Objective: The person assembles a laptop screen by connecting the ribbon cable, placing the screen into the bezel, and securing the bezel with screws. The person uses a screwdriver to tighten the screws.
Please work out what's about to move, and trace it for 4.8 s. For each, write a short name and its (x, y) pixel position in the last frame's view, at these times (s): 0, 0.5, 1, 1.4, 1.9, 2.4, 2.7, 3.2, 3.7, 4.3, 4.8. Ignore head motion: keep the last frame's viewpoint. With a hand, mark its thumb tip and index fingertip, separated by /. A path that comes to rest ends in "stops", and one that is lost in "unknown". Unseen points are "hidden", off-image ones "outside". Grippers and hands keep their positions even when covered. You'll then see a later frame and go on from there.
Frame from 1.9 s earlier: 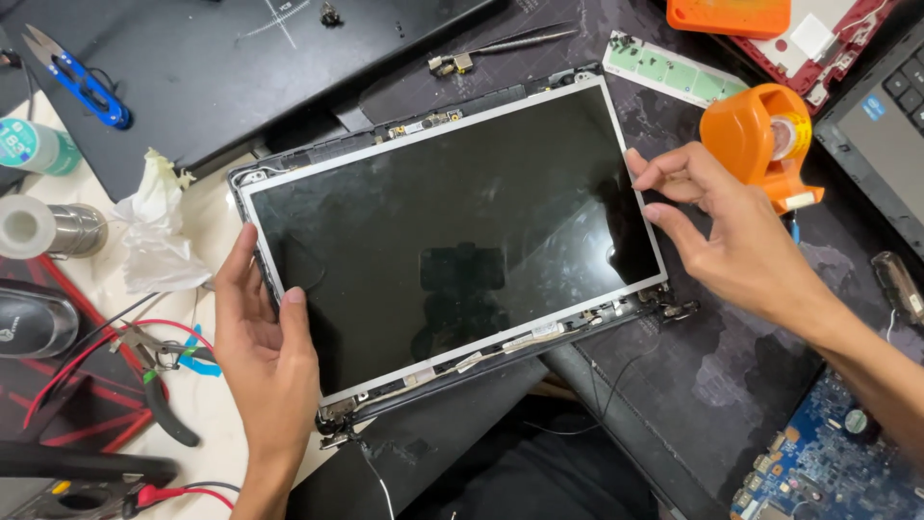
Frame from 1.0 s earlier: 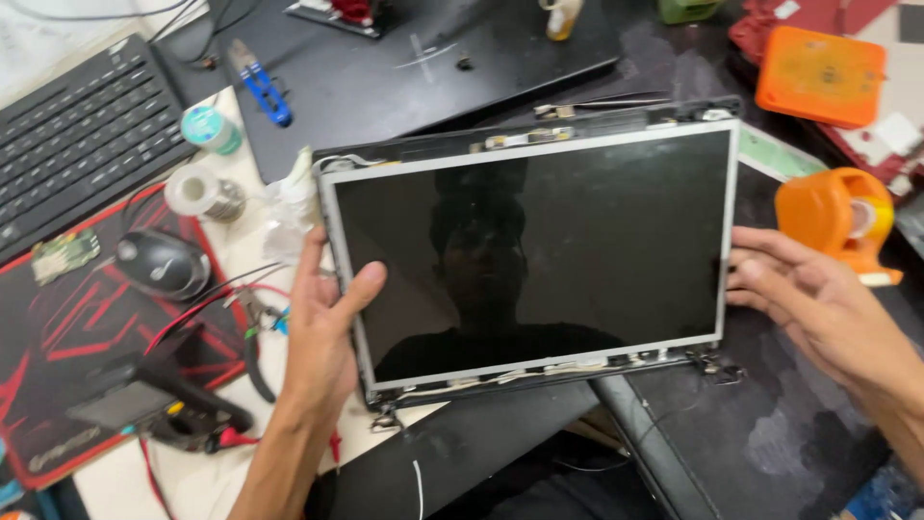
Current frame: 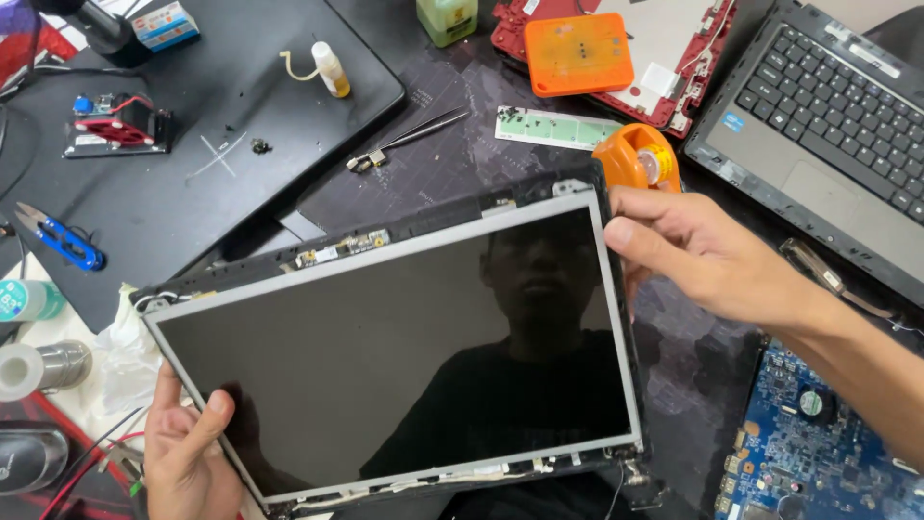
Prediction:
laptop LCD screen in black lid: (407, 350) (405, 379) (381, 338) (358, 302) (381, 305) (402, 311) (400, 303) (400, 303) (403, 296) (414, 286) (422, 281)
left hand: (224, 396)/(195, 336) (221, 402)/(190, 339) (199, 400)/(164, 344) (169, 384)/(131, 328) (189, 380)/(179, 339) (213, 393)/(153, 346) (219, 400)/(180, 351) (313, 459)/(288, 420) (368, 488)/(354, 464) (349, 487)/(328, 466) (348, 482)/(318, 468)
right hand: (610, 234)/(577, 250) (611, 270)/(636, 289) (598, 246)/(574, 251) (541, 292)/(538, 272) (541, 284)/(539, 245) (547, 292)/(546, 224) (522, 327)/(509, 267) (571, 309)/(551, 289) (581, 492)/(565, 476) (447, 463)/(390, 441) (425, 444)/(360, 443)

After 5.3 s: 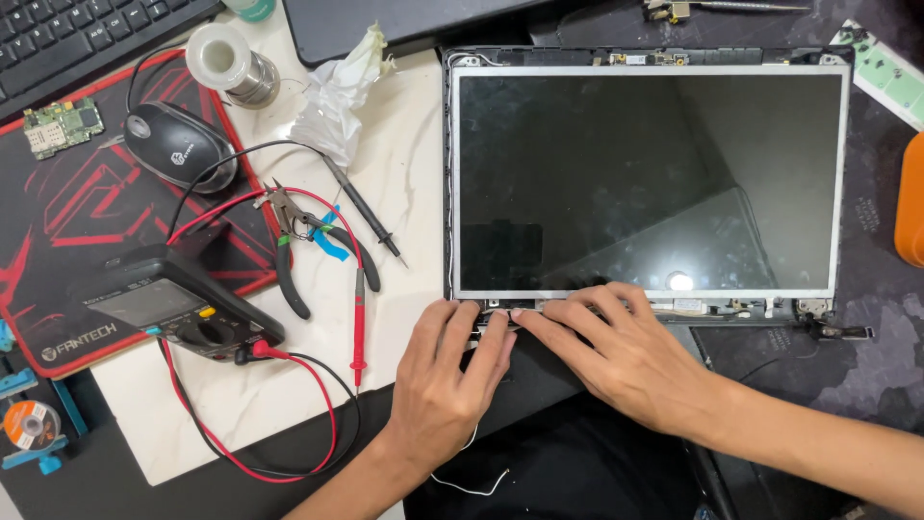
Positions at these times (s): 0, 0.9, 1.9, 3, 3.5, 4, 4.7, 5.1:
laptop LCD screen in black lid: (645, 185) (652, 193) (645, 205) stops
black Acer screen bezel: hidden hidden hidden hidden (796, 218) (673, 193) (666, 176) (653, 202)
left hand: (506, 339)/(496, 311) (484, 353)/(467, 302) (706, 310)/(737, 280) (888, 222)/outside (477, 104)/(507, 49) (412, 171)/(421, 179) (451, 247)/(425, 205) (453, 257)/(426, 211)
right hand: (569, 354)/(527, 309) (556, 351)/(507, 311) outside unknown

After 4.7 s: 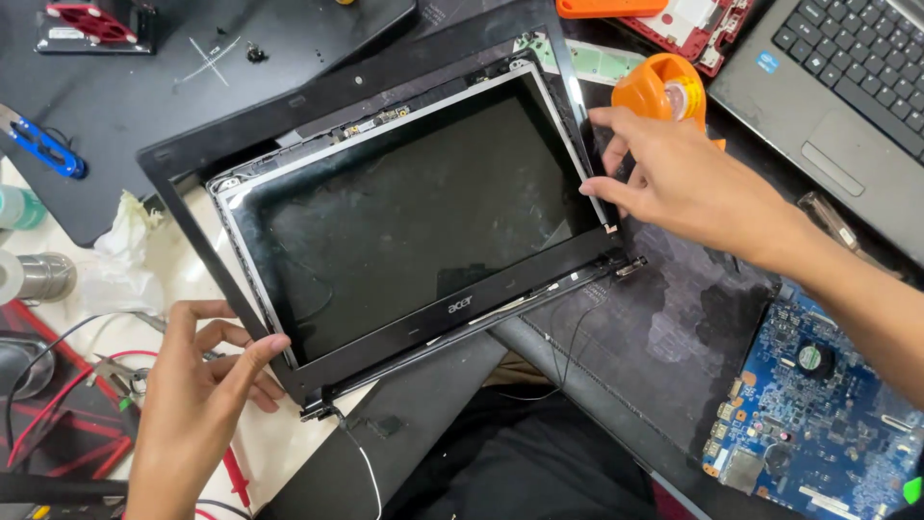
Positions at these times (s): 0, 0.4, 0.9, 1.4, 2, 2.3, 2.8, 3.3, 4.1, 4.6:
laptop LCD screen in black lid: (419, 224) (419, 224) (419, 224) (419, 224) (419, 224) (419, 224) (422, 235) (411, 241) (391, 242) (396, 232)
black Acer screen bezel: (397, 205) (413, 225) (421, 221) (426, 217) (391, 233) (411, 229) (422, 235) (410, 241) (384, 245) (383, 239)
left hand: (266, 339)/(231, 314) (275, 345)/(239, 318) (279, 349)/(238, 333) (288, 351)/(238, 340) (316, 444)/(300, 416) (325, 426)/(314, 402) (307, 429)/(302, 410) (219, 452)/(187, 414) (552, 298)/(536, 235) (421, 336)/(396, 276)
right hand: (587, 187)/(592, 115) (576, 210)/(574, 145) (589, 205)/(583, 138) (595, 192)/(594, 127) (558, 273)/(545, 248) (622, 327)/(615, 269) (638, 287)/(636, 254) (642, 233)/(648, 212) (627, 250)/(631, 230) (628, 224)/(637, 226)

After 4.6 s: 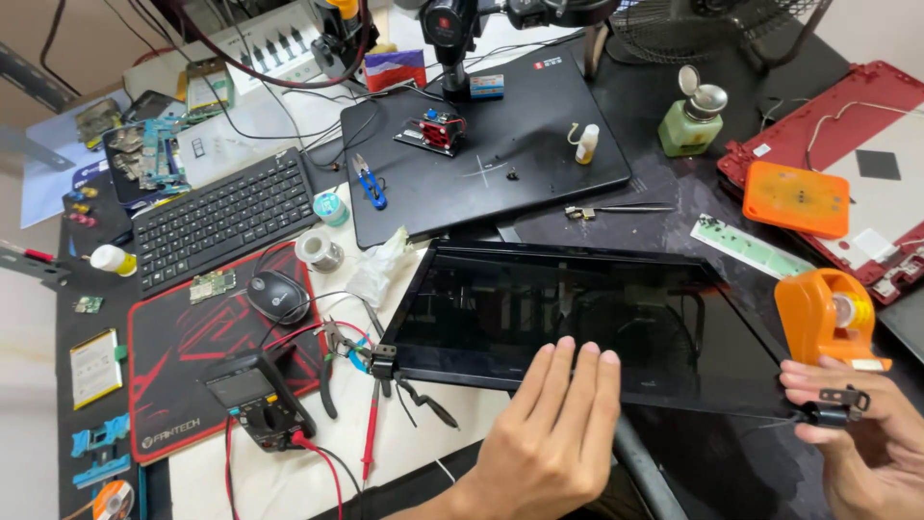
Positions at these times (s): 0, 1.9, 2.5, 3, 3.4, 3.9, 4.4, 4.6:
laptop LCD screen in black lid: (577, 325) (583, 316) (585, 313) (598, 322) (593, 320) (595, 319) (602, 317) (602, 318)
left hand: (601, 408)/(605, 353) outside/(405, 489) (422, 395)/(416, 352) (450, 418)/(429, 370) (454, 412)/(406, 359) (426, 379)/(422, 371) (421, 362)/(423, 342) (422, 365)/(422, 347)
right hand: (805, 411)/(814, 418) (611, 393)/(578, 361) (560, 390)/(541, 358) (505, 416)/(467, 367) (497, 418)/(466, 370) (494, 402)/(466, 368) (490, 418)/(468, 388) (489, 413)/(472, 390)

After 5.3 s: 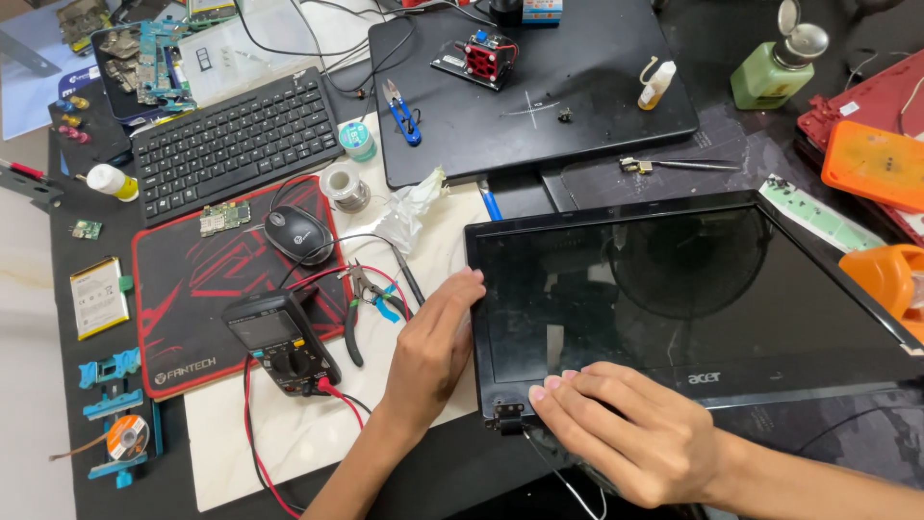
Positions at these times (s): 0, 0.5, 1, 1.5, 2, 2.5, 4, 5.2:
laptop LCD screen in black lid: (667, 300) (678, 307) (670, 313) (641, 324) (618, 233) (634, 211) (646, 287) (636, 299)
black Acer screen bezel: (667, 300) (678, 307) (670, 313) (641, 324) (618, 233) (633, 214) hidden hidden
left hand: (462, 326)/(477, 287) (462, 307)/(472, 274) (482, 293)/(499, 284) (473, 295)/(485, 287) (423, 249)/(425, 212) (409, 233)/(407, 207) (891, 358)/(895, 317) (586, 358)/(584, 305)
right hand: (563, 413)/(547, 387) (568, 418)/(553, 398) (578, 460)/(551, 409) (838, 288)/(820, 278) (854, 259)/(844, 242) (848, 250)/(867, 216) outside (779, 368)/(753, 325)

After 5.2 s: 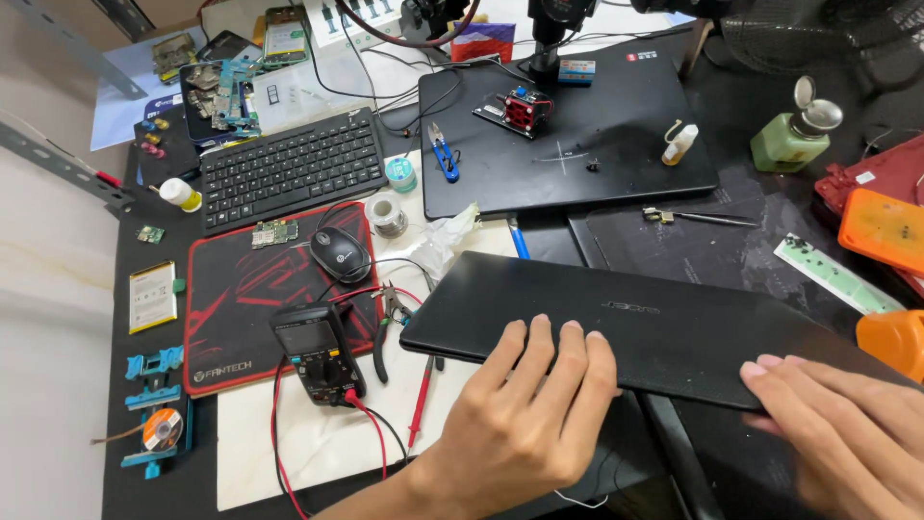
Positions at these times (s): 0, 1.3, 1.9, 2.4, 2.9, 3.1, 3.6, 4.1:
laptop LCD screen in black lid: (642, 329) (615, 333) (651, 291) (656, 284) (644, 339) (641, 327) (645, 265) (625, 299)
black Acer screen bezel: hidden hidden hidden hidden hidden hidden (645, 269) (625, 299)
left hand: (594, 377)/(594, 328) (418, 327)/(430, 302) (451, 281)/(466, 250) (441, 278)/(469, 248) (462, 290)/(472, 256) (463, 285)/(473, 251) (468, 281)/(472, 268) (473, 377)/(454, 357)
right hand: (779, 407)/(753, 363) (542, 381)/(543, 335) (572, 339)/(565, 280) unknown

